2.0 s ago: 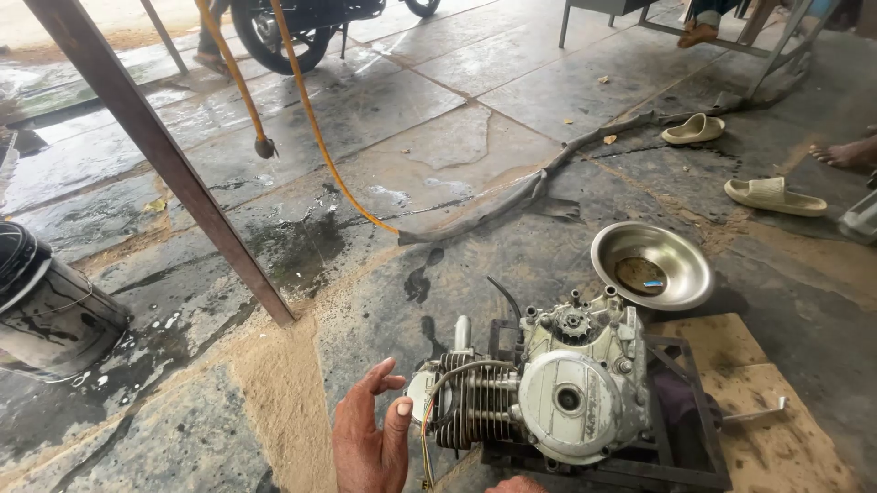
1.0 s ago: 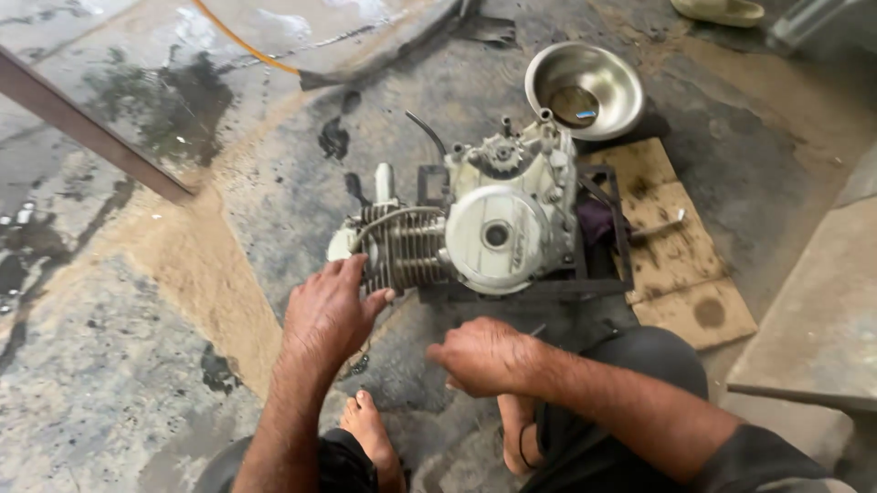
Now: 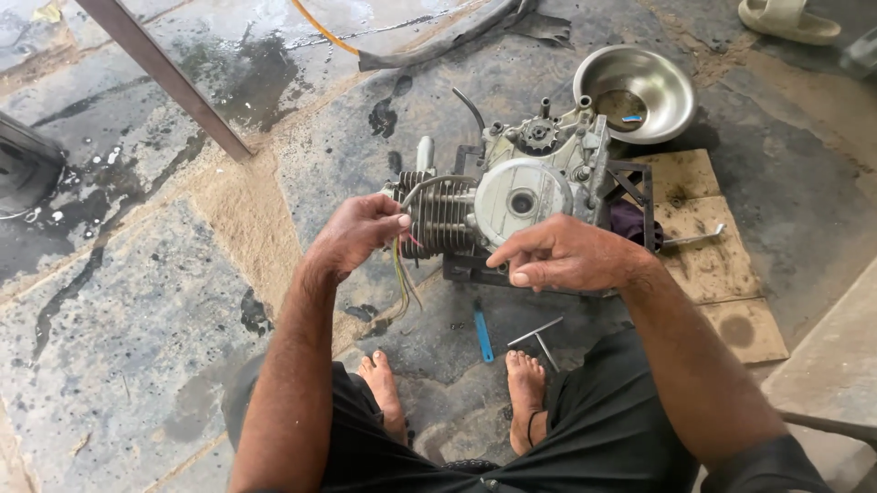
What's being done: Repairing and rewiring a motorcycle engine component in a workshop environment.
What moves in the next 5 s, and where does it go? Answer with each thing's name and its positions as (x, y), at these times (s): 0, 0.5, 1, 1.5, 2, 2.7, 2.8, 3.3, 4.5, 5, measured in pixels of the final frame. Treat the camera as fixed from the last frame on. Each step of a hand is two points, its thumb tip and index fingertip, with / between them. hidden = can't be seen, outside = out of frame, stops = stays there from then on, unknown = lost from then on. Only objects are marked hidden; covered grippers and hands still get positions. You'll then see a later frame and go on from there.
green-handled needle-nose pliers: (568, 342) (568, 342) (568, 342) (568, 342) (568, 342) (572, 351) (587, 336) (559, 175) (431, 171) (483, 196)
engine wire bundle with connector: (400, 236) (394, 253) (393, 253) (386, 202) (364, 206) (331, 211) (320, 224) (351, 267) (354, 208) (362, 223)
left hand: (407, 222)/(405, 226) (404, 235)/(399, 230) (406, 233)/(397, 220) (394, 212)/(386, 184) unknown
right hand: (514, 281)/(493, 266) (464, 349)/(458, 329) (506, 350)/(514, 343) (513, 414)/(495, 395) (632, 213)/(639, 219) (608, 350)/(615, 340) (630, 336)/(638, 325) (575, 206)/(583, 183) (436, 233)/(422, 191) (446, 223)/(431, 186)

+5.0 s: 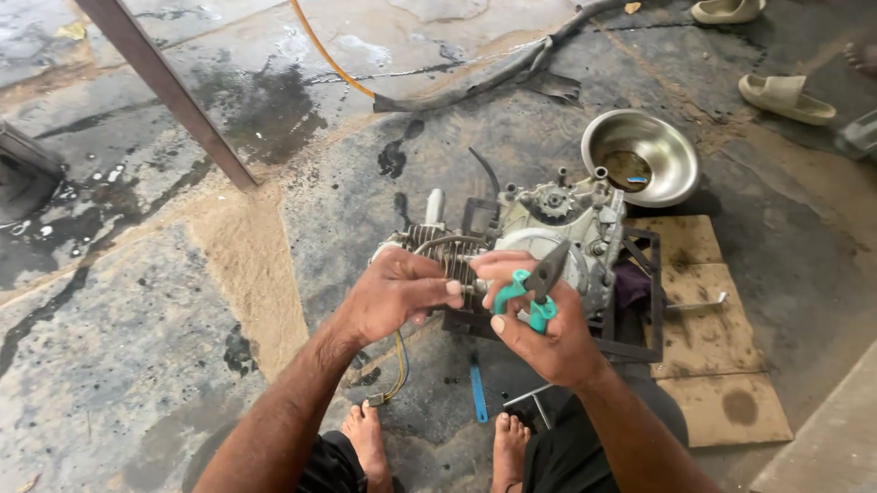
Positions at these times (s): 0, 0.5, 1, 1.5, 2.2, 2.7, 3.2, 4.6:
green-handled needle-nose pliers: (532, 290) (546, 283) (532, 289) (492, 311) (539, 282) (478, 292) (481, 290) (449, 326)
engine wire bundle with connector: (408, 308) (427, 298) (430, 290) (412, 308) (378, 272) (382, 276) (405, 277) (398, 257)
left hand: (456, 283)/(444, 305) (459, 287)/(464, 294) (461, 279)/(467, 268) (462, 285)/(462, 290) (405, 230)/(419, 236) (376, 208)/(375, 188) (393, 224)/(404, 202) (411, 251)/(421, 239)
right hand: (498, 319)/(486, 282) (505, 328)/(480, 273) (494, 311)/(485, 251) (480, 329)/(461, 276) (509, 303)/(498, 249) (480, 318)/(444, 290) (501, 353)/(455, 266) (484, 381)/(438, 312)

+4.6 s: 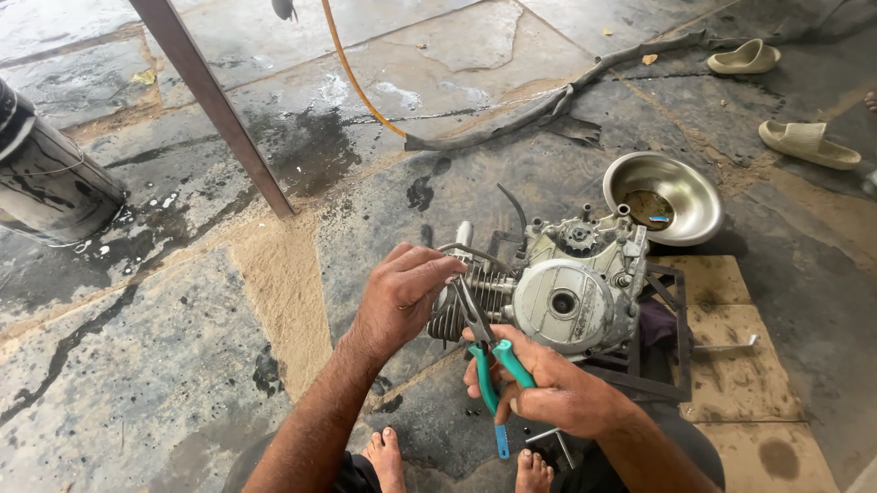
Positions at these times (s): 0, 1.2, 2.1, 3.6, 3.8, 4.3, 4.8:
green-handled needle-nose pliers: (486, 345) (484, 359) (528, 292) (552, 282) (732, 243) (559, 290) (564, 271)
engine wire bundle with connector: (438, 281) (451, 269) (445, 329) (474, 309) (447, 294) (465, 317) (455, 319)
left hand: (450, 276)/(460, 265) (455, 270)/(461, 262) (462, 284)/(468, 253) (475, 283)/(492, 255) (449, 254)/(460, 241) (486, 280)/(499, 281) (476, 258)/(491, 262)
right hand: (518, 402)/(473, 334) (502, 391)/(456, 330) (547, 326)/(533, 268) (563, 284)/(571, 243) (682, 234)/(675, 228) (559, 294)/(573, 254) (552, 280)/(565, 233)

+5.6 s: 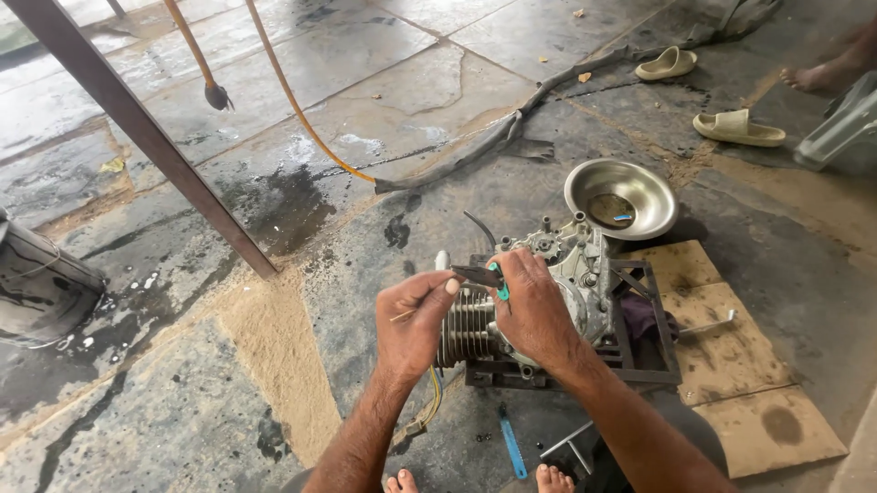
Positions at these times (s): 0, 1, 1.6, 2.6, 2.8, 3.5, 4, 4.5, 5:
green-handled needle-nose pliers: (493, 279) (475, 335) (489, 278) (545, 258) (499, 294) (497, 299) (536, 288) (487, 314) (495, 323)
engine wire bundle with connector: (434, 342) (434, 341) (434, 342) (444, 343) (438, 345) (460, 366) (440, 356) (438, 356) (432, 350)
left hand: (453, 284)/(458, 277) (447, 290)/(450, 284) (427, 284)/(438, 288) (439, 292)/(446, 302) (433, 292)/(442, 301) (472, 310)/(474, 315) (440, 289)/(441, 286) (447, 294)/(446, 287) (425, 277)/(435, 282)
right hand: (489, 289)/(491, 264) (478, 289)/(463, 304) (493, 292)/(487, 258) (530, 274)/(530, 261) (504, 308)/(491, 282) (502, 303)/(499, 292) (524, 310)/(511, 286) (489, 345)/(457, 313) (494, 287)/(476, 314)

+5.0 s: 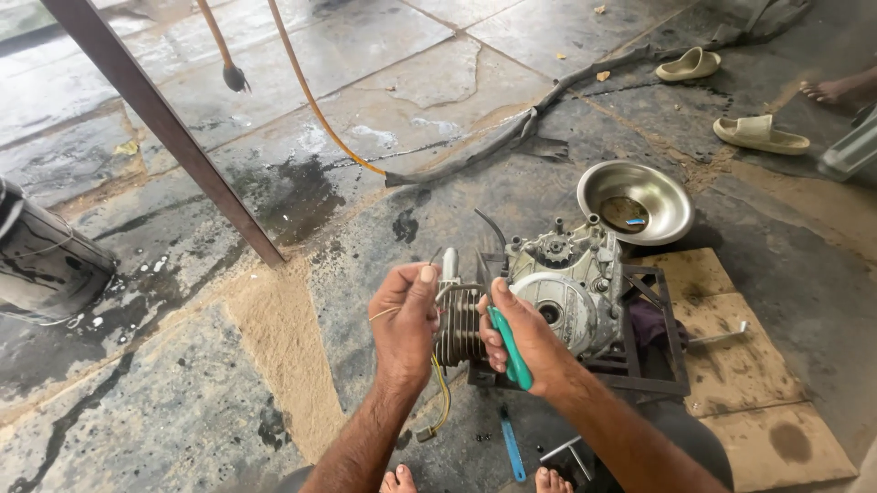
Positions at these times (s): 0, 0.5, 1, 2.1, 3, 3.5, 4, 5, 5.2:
green-handled needle-nose pliers: (499, 322) (468, 305) (472, 319) (473, 294) (468, 289) (474, 288) (484, 287) (480, 308) (492, 299)
engine wire bundle with connector: (434, 345) (440, 352) (445, 353) (423, 337) (429, 324) (428, 322) (436, 318) (455, 315) (449, 312)
left hand: (431, 272)/(441, 277) (454, 284)/(460, 292) (455, 285)/(464, 284) (427, 266)/(429, 263) (445, 274)/(443, 259) (444, 273)/(444, 261) (457, 276)/(457, 273) (459, 298)/(459, 291) (469, 301)/(470, 309)
right hand: (500, 286)/(480, 312) (465, 331)/(466, 291) (463, 322)/(455, 319) (487, 354)/(473, 278) (483, 340)/(470, 271) (477, 324)/(470, 271) (490, 307)/(495, 276) (480, 343)/(475, 319) (492, 316)/(495, 291)

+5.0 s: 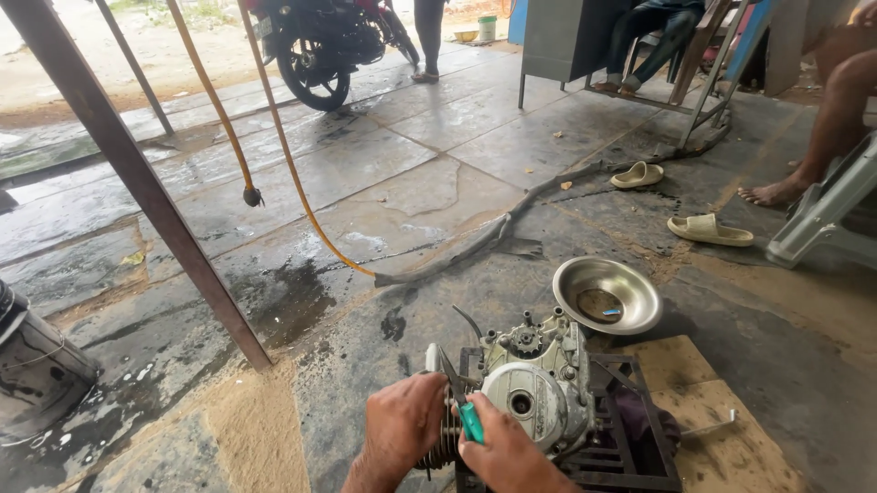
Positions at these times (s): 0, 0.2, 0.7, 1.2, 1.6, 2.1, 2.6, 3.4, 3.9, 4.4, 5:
green-handled needle-nose pliers: (463, 403) (475, 393) (475, 401) (459, 390) (410, 324) (403, 296) (480, 347) (489, 354) (430, 233) (463, 288) (491, 382)
engine wire bundle with connector: (438, 411) (432, 408) (441, 398) (420, 404) (406, 413) (386, 385) (373, 398) (380, 403) (375, 393) (378, 393) (376, 408)
left hand: (442, 393)/(442, 386) (451, 396)/(453, 404) (459, 422)/(463, 426) (433, 376)/(428, 369) (400, 349)/(401, 335) (373, 330)/(379, 329) (352, 335)/(359, 329) (364, 336)/(368, 335) (359, 328)/(363, 328) (360, 326)/(365, 326) (362, 337)/(369, 337)
right hand: (464, 440)/(459, 414) (476, 411)/(477, 384) (472, 412)/(476, 391) (458, 411)/(441, 396) (440, 333)/(439, 318) (415, 303)/(418, 294) (467, 358)/(454, 357) (489, 362)/(467, 342) (445, 254)/(397, 224) (473, 310)/(434, 278) (503, 403)/(487, 357)

